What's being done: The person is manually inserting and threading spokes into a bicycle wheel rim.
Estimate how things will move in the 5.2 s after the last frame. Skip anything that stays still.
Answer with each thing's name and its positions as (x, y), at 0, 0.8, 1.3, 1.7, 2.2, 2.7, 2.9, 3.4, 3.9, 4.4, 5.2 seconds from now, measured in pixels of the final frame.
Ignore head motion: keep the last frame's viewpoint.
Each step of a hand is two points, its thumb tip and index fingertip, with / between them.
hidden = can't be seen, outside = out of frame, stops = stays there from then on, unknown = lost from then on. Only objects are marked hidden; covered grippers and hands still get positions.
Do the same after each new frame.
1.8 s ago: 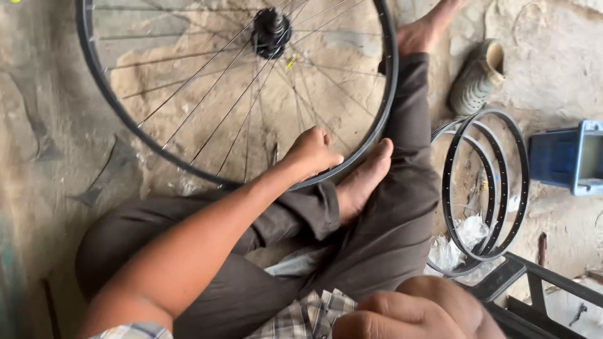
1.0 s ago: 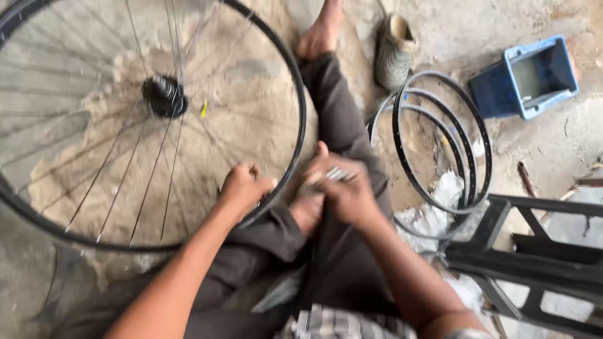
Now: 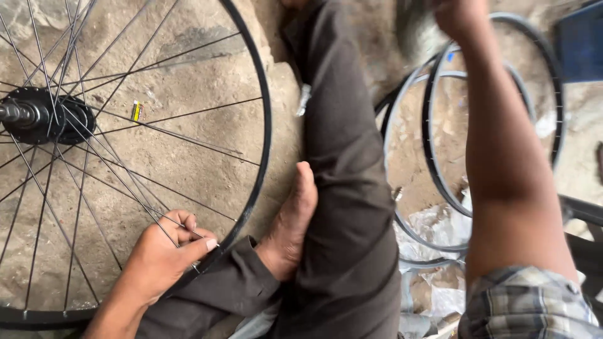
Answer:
black spoked bicycle wheel: (57, 122) (54, 152) (31, 145) (12, 151) (18, 165) (23, 174) (19, 173) (19, 166) (24, 181) (2, 192) outside
grey-green clog shoe: (414, 45) (343, 123) (278, 180) (259, 192) stops
small clear plastic bag: (303, 99) hidden hidden hidden (292, 189) (300, 191) (302, 199) (391, 115) (369, 123) stops
bunch of silver spoke nipples: hidden hidden hidden hidden (274, 206) (262, 201) stops
left hand: (211, 242)/(199, 231) (208, 253)/(196, 237) (182, 250)/(165, 234) (184, 245)/(166, 230) (183, 242)/(166, 223) (182, 243)/(167, 222) (182, 241)/(167, 220) (186, 236)/(169, 217) (198, 221)/(176, 205) (176, 234)/(151, 216) (176, 201)/(164, 195)

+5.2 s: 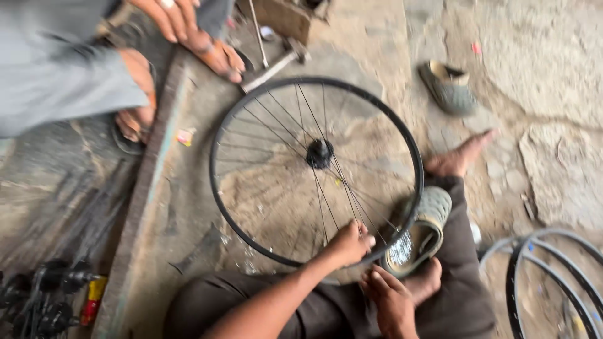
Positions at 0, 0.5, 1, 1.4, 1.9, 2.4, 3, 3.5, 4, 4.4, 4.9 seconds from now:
black spoked bicycle wheel: (317, 169) (337, 191) (335, 190) (333, 191) (331, 177) (339, 183) (328, 178) (326, 180) (319, 179) (302, 183) (302, 182)
left hand: (367, 236)/(360, 231) (388, 266)/(379, 254) (387, 267)/(377, 254) (386, 273)/(376, 255) (384, 260)/(374, 243) (386, 277)/(381, 269) (377, 259)/(369, 262) (377, 260)/(370, 262) (353, 274)/(345, 280) (307, 287)/(306, 286) unknown
right hand: (376, 275)/(371, 268) (389, 284)/(393, 281) (389, 282)/(396, 282) (385, 282)/(391, 281) (385, 275)/(385, 274) (384, 290)/(384, 288) (371, 276)/(373, 274) (398, 266)/(402, 250) (387, 275)/(373, 259) (353, 291)/(339, 273) (338, 289)/(329, 276)

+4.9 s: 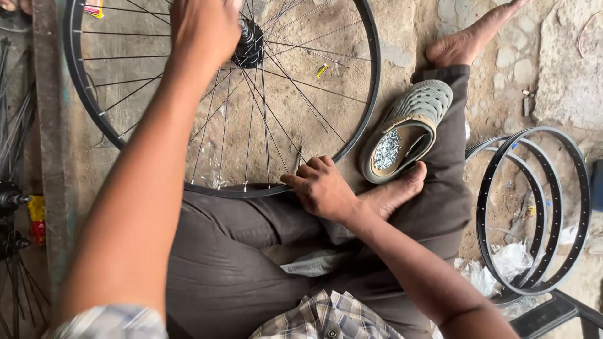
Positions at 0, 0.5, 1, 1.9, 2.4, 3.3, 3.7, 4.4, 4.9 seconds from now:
black spoked bicycle wheel: (226, 49) (229, 48) (236, 48) (230, 40) (228, 30) (233, 38) (219, 39) (240, 53) (234, 74)
right hand: (295, 189)/(282, 177) (299, 187)/(284, 175) (308, 199)/(288, 182) (276, 191)/(259, 176) (314, 78)/(306, 72) (268, 77)/(267, 69) (302, 57)/(300, 58) (406, 144)/(407, 138) (396, 148)/(397, 143)

